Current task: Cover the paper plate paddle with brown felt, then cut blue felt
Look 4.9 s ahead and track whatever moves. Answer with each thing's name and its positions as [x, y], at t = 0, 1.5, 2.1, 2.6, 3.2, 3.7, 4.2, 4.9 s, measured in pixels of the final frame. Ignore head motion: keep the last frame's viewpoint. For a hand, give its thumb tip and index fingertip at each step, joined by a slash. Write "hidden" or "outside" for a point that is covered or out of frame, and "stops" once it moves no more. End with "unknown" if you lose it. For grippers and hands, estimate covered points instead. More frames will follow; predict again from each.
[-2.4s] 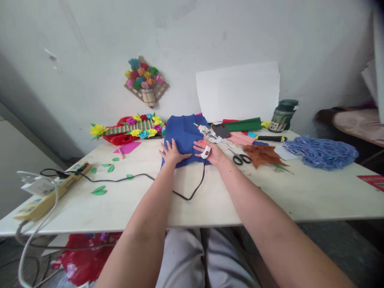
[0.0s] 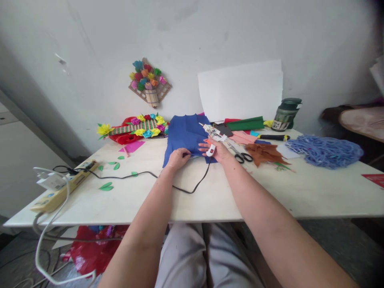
white hot glue gun: [212, 134] [205, 138] [207, 135] [208, 133] [201, 149] [198, 148] [194, 150] [198, 148]
left hand: [189, 155]/[191, 155] [185, 162]/[190, 158] [185, 152]/[185, 153] [185, 152]/[185, 153] [178, 152]/[178, 153] stops
right hand: [208, 137]/[205, 141] [202, 144]/[199, 147] [202, 142]/[201, 144] [204, 141]/[202, 143] [200, 156]/[205, 160] [194, 155]/[201, 158] [191, 156]/[198, 158] [195, 156]/[202, 157]

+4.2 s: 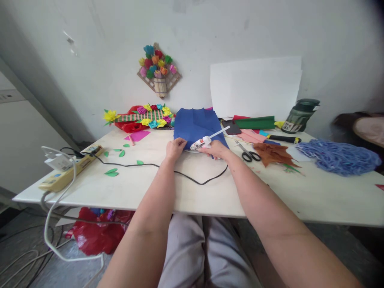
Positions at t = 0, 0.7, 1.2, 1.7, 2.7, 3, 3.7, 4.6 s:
white hot glue gun: [202, 144] [205, 142] [209, 142] [213, 141] [216, 141] [213, 141] [203, 143] [201, 141]
left hand: [186, 142]/[186, 143] [186, 142]/[186, 143] [185, 143]/[185, 143] [186, 143]/[186, 144] [186, 143]/[185, 145] [186, 143]/[186, 144] [186, 142]/[186, 143] [176, 149]/[181, 146]
right hand: [198, 150]/[204, 152] [202, 150]/[209, 151] [207, 149]/[213, 151] [211, 149]/[218, 150] [213, 149]/[222, 150] [210, 149]/[218, 150] [200, 150]/[207, 151] [197, 148]/[204, 151]

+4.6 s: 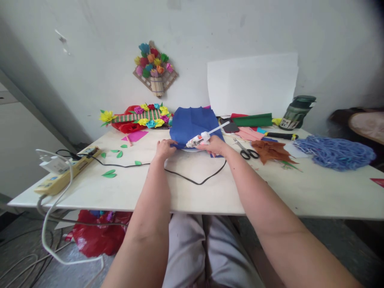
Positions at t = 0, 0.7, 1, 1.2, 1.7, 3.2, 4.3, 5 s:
white hot glue gun: [199, 140] [216, 129] [219, 130] [224, 126] [210, 132] [207, 133] [215, 130] [221, 129]
left hand: [174, 148]/[180, 146] [187, 151]/[192, 146] [182, 153]/[188, 154] [181, 143]/[182, 143] [191, 150]/[178, 133] [189, 149]/[171, 134] [182, 141]/[172, 128] [196, 143]/[197, 140]
right hand: [196, 147]/[203, 149] [210, 133]/[209, 137] [213, 134]/[213, 139] [217, 129]/[215, 135] [207, 134]/[205, 140] [202, 136]/[201, 142] [207, 133]/[206, 138] [215, 129]/[212, 135]

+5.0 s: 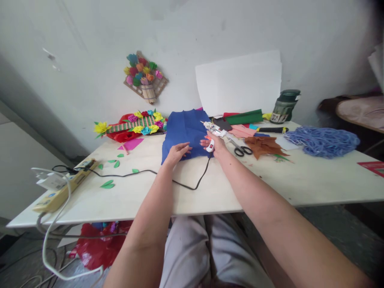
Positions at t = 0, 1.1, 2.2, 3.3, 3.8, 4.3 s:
white hot glue gun: [213, 130] [215, 130] [215, 131] [221, 126] [227, 123] [232, 119]
left hand: [190, 146]/[191, 143] [187, 150]/[169, 139] [173, 143]/[159, 141] [179, 142]/[176, 141] [174, 141]/[171, 139] [159, 143]/[158, 142]
right hand: [207, 130]/[205, 136] [207, 131]/[206, 137] [206, 132]/[208, 135] [213, 127]/[214, 130] [218, 122]/[217, 125] [225, 118]/[221, 123]

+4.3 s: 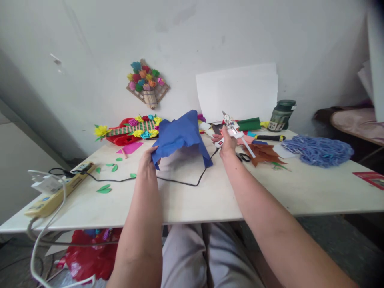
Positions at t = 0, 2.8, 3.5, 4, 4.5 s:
white hot glue gun: [231, 127] [210, 135] [208, 136] [203, 138] [200, 141]
right hand: [224, 125]/[220, 130] [203, 140]/[207, 141] [200, 140]/[203, 143] [196, 143]/[197, 143] [194, 146]/[195, 145]

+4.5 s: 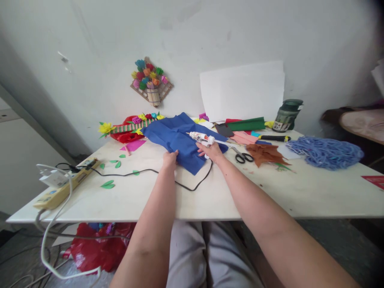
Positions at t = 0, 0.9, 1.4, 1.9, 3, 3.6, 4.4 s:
white hot glue gun: [203, 139] [210, 135] [213, 134] [217, 132] hidden [210, 136] [207, 137]
left hand: [179, 150]/[177, 149] [180, 147]/[178, 149] [178, 150]/[175, 152] [174, 152]/[167, 147] [202, 160]/[201, 148] [198, 164]/[200, 155] [167, 150]/[167, 150]
right hand: [196, 145]/[198, 143] [204, 144]/[203, 141] unknown

